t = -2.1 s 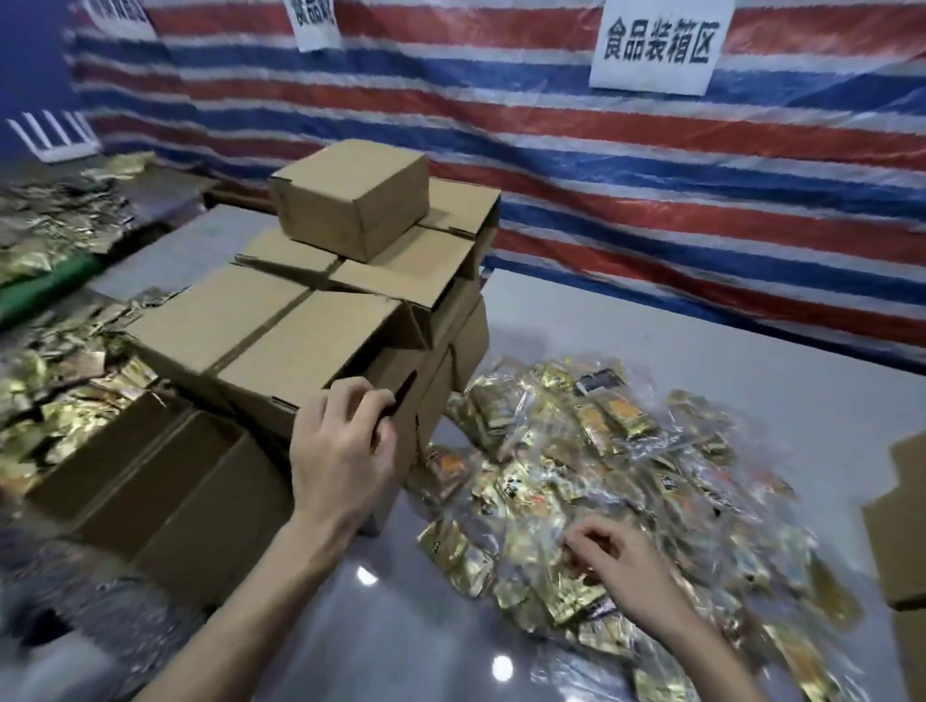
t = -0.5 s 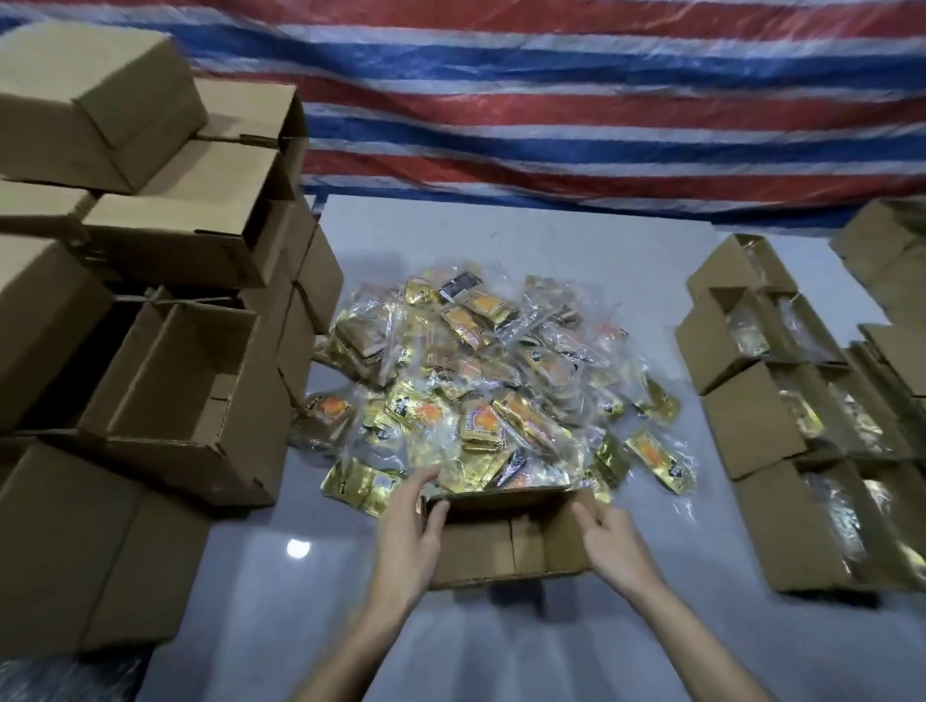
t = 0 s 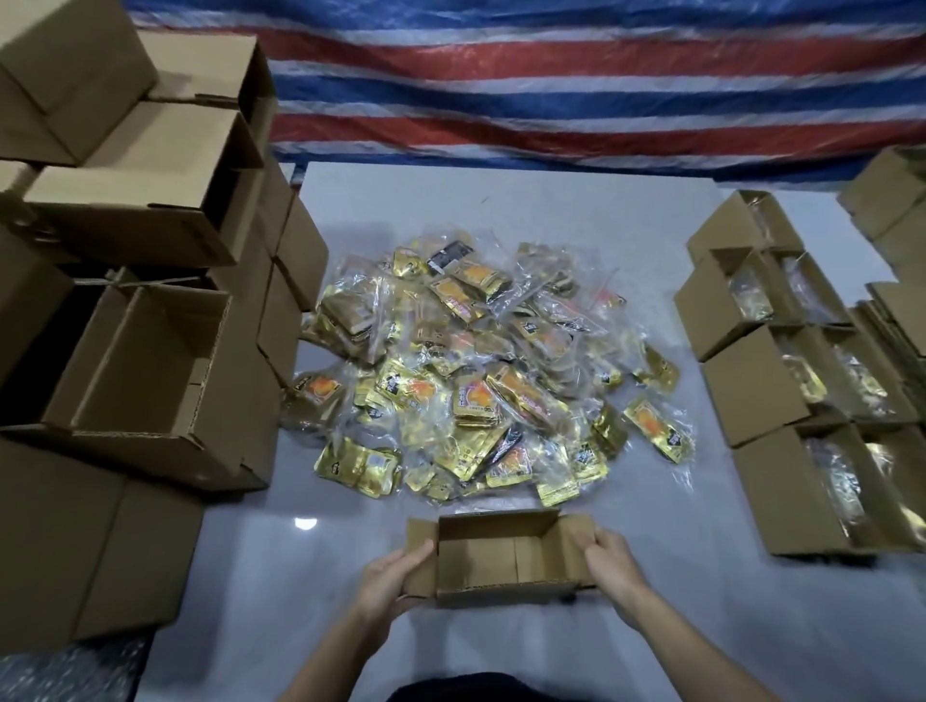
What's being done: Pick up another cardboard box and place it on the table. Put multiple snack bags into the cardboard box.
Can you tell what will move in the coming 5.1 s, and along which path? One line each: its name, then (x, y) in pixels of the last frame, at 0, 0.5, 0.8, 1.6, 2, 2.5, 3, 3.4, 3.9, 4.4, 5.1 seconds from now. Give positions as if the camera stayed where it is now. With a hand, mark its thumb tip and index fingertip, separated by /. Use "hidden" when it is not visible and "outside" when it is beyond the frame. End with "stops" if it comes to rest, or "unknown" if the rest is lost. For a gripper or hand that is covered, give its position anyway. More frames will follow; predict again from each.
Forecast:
small open cardboard box: (499, 556) (498, 560) (501, 561) (493, 565) (493, 565) (496, 563) (495, 565) (491, 570) (483, 596) (491, 564) (490, 562)
clear zip bag of gold snack packets: (528, 401) (528, 401) (530, 399) (456, 428) (465, 430) (446, 442) (432, 474) (528, 548) (530, 568) (514, 547) (513, 568)
left hand: (436, 552)/(437, 562) (452, 451)/(447, 446) (533, 381)/(517, 411) (430, 425)/(433, 432) (492, 389)/(470, 364) (482, 379)/(462, 387) (453, 415)/(446, 419) (502, 490)/(493, 500) (520, 494)/(548, 487) (469, 549)/(502, 563) (495, 547)/(495, 550)
right hand: (573, 534)/(567, 537) (555, 547)/(551, 534) (552, 552)/(548, 542) (553, 552)/(547, 539) (553, 549)/(548, 536) (555, 552)/(547, 540) (551, 547)/(549, 532) (549, 536)/(545, 541) (556, 569)/(539, 556) (543, 554)/(539, 542) (549, 560)/(538, 548)

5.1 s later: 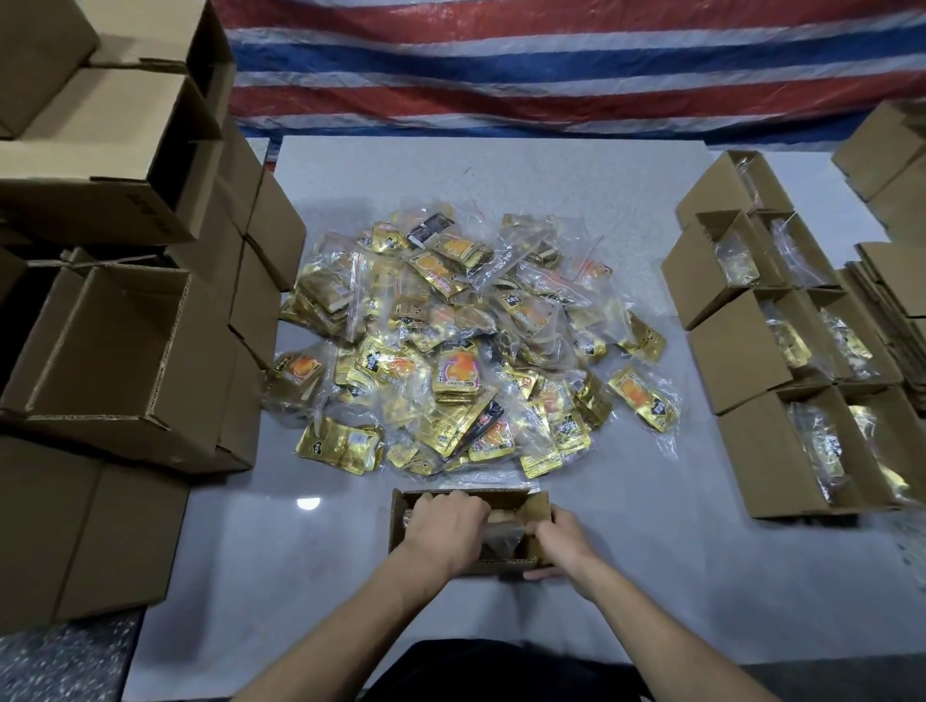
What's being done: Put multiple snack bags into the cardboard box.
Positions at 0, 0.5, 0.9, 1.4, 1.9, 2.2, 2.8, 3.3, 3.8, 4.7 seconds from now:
small open cardboard box: (472, 533) (469, 535) (468, 534) (472, 538) (498, 514) (494, 504) (473, 504) stops
clear zip bag of gold snack packets: (495, 538) (503, 538) (498, 529) (501, 537) (502, 498) (487, 504) (457, 514) stops
clear zip bag of gold snack packets: (330, 288) (330, 288) (330, 288) (330, 288) (330, 288) (330, 288) (330, 288) (333, 287) (331, 281) (366, 311)
left hand: (473, 518)/(474, 521) (498, 520)/(494, 522) (471, 511)/(477, 514) (489, 514)/(470, 528) (472, 477)/(479, 473) (496, 496)/(497, 496) (425, 384)/(432, 393) (356, 322)/(338, 322) (333, 311)/(340, 317) (337, 265)/(337, 270)
right hand: (530, 529)/(520, 518) (520, 527)/(518, 518) (523, 527)/(517, 515) (522, 530)/(516, 518) (546, 502)/(539, 498) (545, 499)/(540, 490) (525, 488)/(527, 471) (518, 482)/(520, 471) (518, 485)/(518, 474) (522, 494)/(524, 478)

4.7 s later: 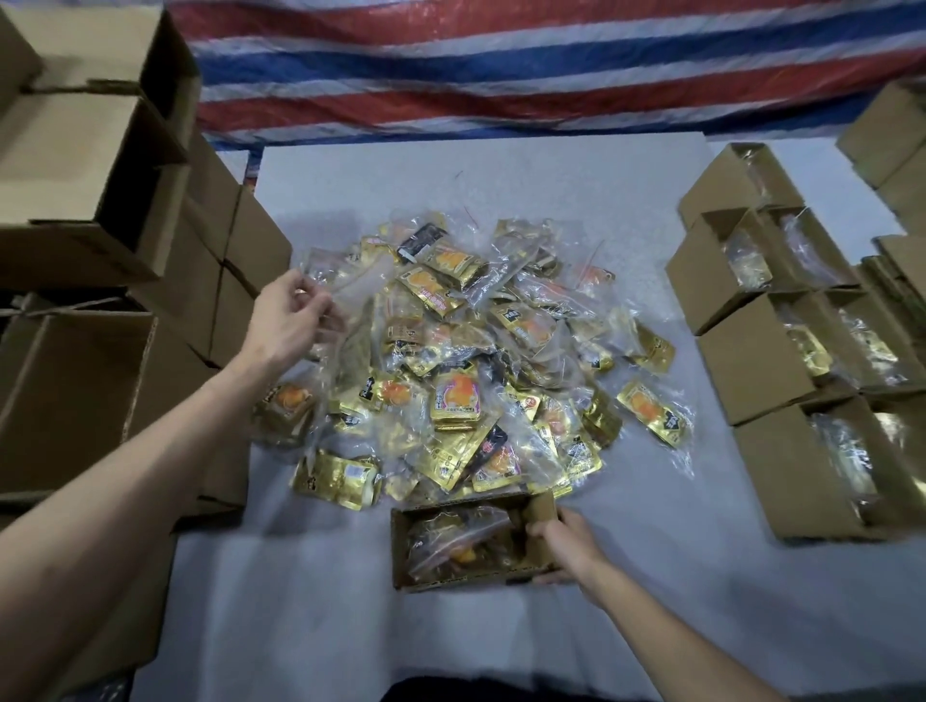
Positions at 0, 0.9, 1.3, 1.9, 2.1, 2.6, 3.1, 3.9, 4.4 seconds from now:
small open cardboard box: (476, 541) (474, 547) (474, 563) (485, 553) (485, 551) (477, 549) (479, 552) stops
clear zip bag of gold snack packets: (354, 340) (505, 455) (517, 517) (508, 551) (504, 555) (505, 578) (496, 569) (488, 578) (511, 568)
left hand: (319, 295)/(320, 301) (460, 406)/(456, 414) (480, 463)/(462, 468) (461, 518)/(458, 521) (455, 523)/(454, 527) (487, 573)/(498, 569) (453, 572)/(477, 570) (460, 571)/(467, 573) (502, 570)/(510, 537)
right hand: (531, 530)/(533, 510) (535, 526)/(531, 527) (536, 511)/(529, 520) (537, 522)/(529, 537) (541, 537)/(531, 534) (536, 544)/(531, 535) (541, 543)/(532, 533) (545, 548)/(543, 537) (547, 553)/(536, 539)

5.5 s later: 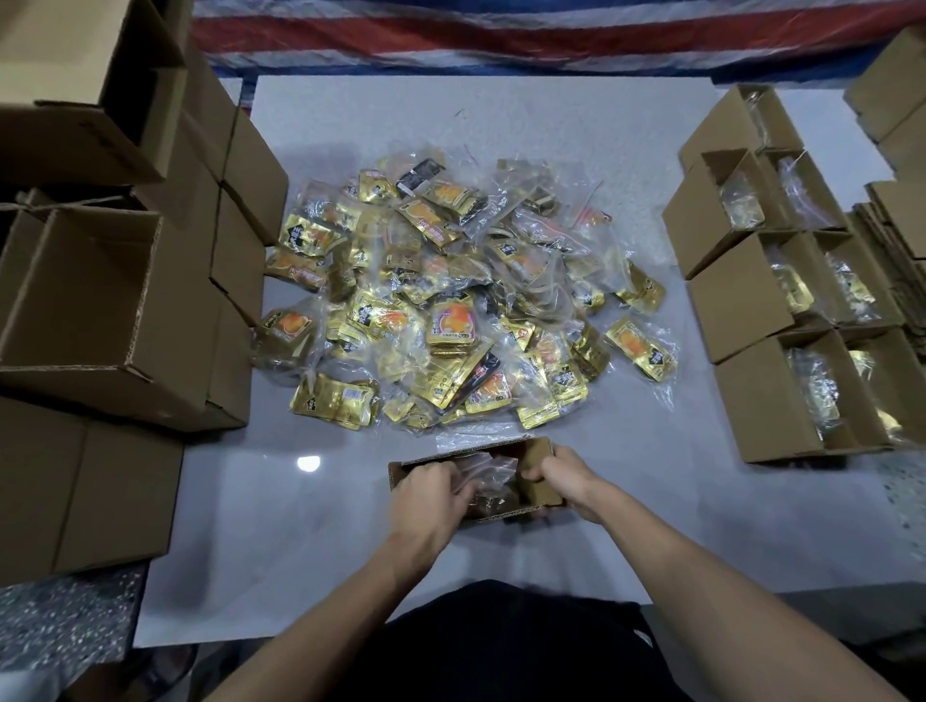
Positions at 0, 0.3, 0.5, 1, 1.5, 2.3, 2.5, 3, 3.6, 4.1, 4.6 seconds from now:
small open cardboard box: (476, 482) (473, 477) (472, 474) (475, 464) (470, 471) (469, 479) (469, 476) (464, 466) (460, 463) (532, 483) (689, 345)
clear zip bag of gold snack packets: (488, 483) (478, 477) (478, 470) (497, 474) (485, 473) (505, 484) (499, 477) (473, 461) (461, 461) (527, 483) (671, 350)
left hand: (476, 476)/(459, 483) (466, 476)/(430, 453) (463, 467)/(438, 449) (470, 463)/(488, 454) (496, 481)/(474, 469) (491, 474)/(483, 481) (495, 477)/(488, 487) (470, 468)/(473, 476) (417, 453)/(403, 466) (471, 469)/(474, 494) (607, 325)/(605, 346)
right hand: (530, 477)/(525, 465) (529, 473)/(523, 464) (526, 470)/(520, 460) (533, 468)/(521, 462) (501, 461)/(514, 449) (517, 476)/(513, 464) (515, 459)/(516, 461) (508, 439)/(517, 444) (487, 446)/(505, 441) (589, 495)/(587, 488) (740, 378)/(740, 370)

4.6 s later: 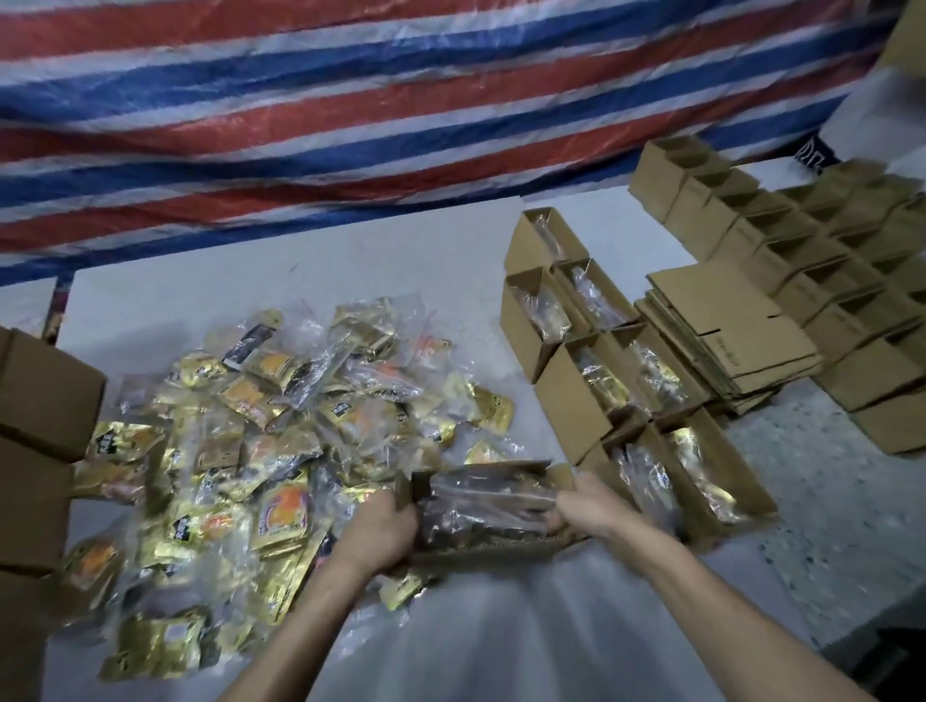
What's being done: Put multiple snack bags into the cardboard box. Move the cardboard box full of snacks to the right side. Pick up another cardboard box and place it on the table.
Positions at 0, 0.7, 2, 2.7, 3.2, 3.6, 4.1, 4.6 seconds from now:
small open cardboard box: (486, 514) (451, 256) (493, 257) (506, 259) stops
clear zip bag of gold snack packets: (488, 507) (464, 227) (502, 241) (515, 245) stops
left hand: (409, 506)/(411, 530) (478, 229)/(482, 269) (496, 258)/(496, 265) (509, 258)/(509, 269) (504, 232)/(475, 233) (414, 334)/(416, 351) (59, 585)/(51, 576) outside
right hand: (557, 522)/(552, 516) (496, 274)/(490, 276) (540, 262)/(536, 267) (546, 264)/(553, 251) (531, 256)/(530, 254) (440, 316)/(455, 338) (232, 487)/(252, 517) (88, 564)/(97, 599)

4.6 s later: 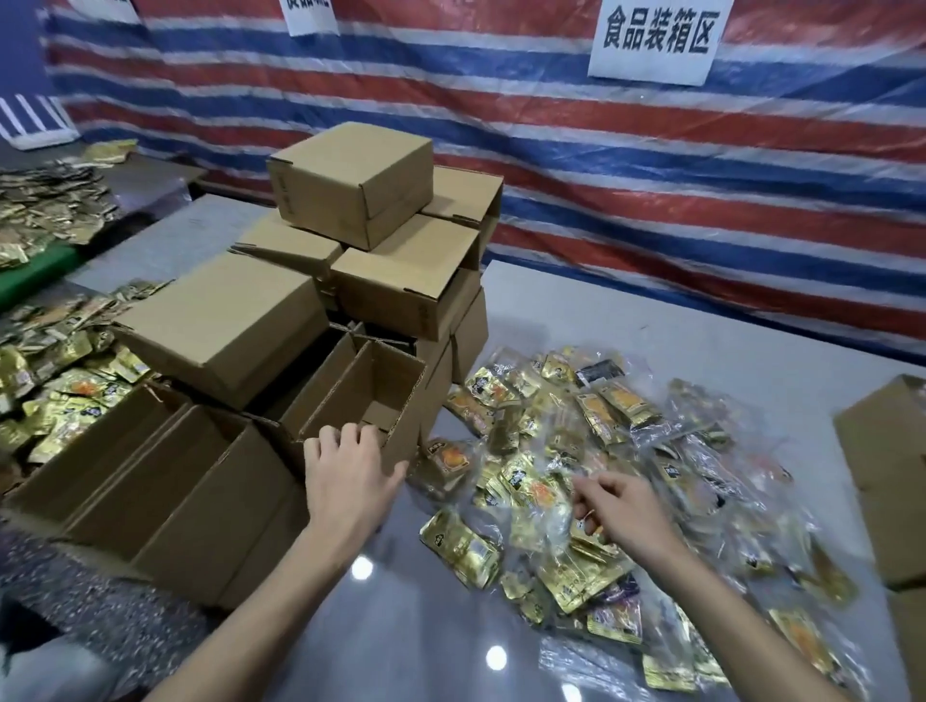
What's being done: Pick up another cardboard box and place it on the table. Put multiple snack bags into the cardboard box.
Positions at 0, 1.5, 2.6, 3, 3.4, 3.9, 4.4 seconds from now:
small open cardboard box: (365, 405) outside outside outside outside outside outside
left hand: (403, 463)/(373, 446) outside (569, 609)/(567, 616) (595, 539)/(572, 551) (603, 531)/(576, 547) (585, 532)/(555, 536) (562, 555)/(559, 544)
right hand: (574, 479)/(571, 506) outside outside outside outside outside outside

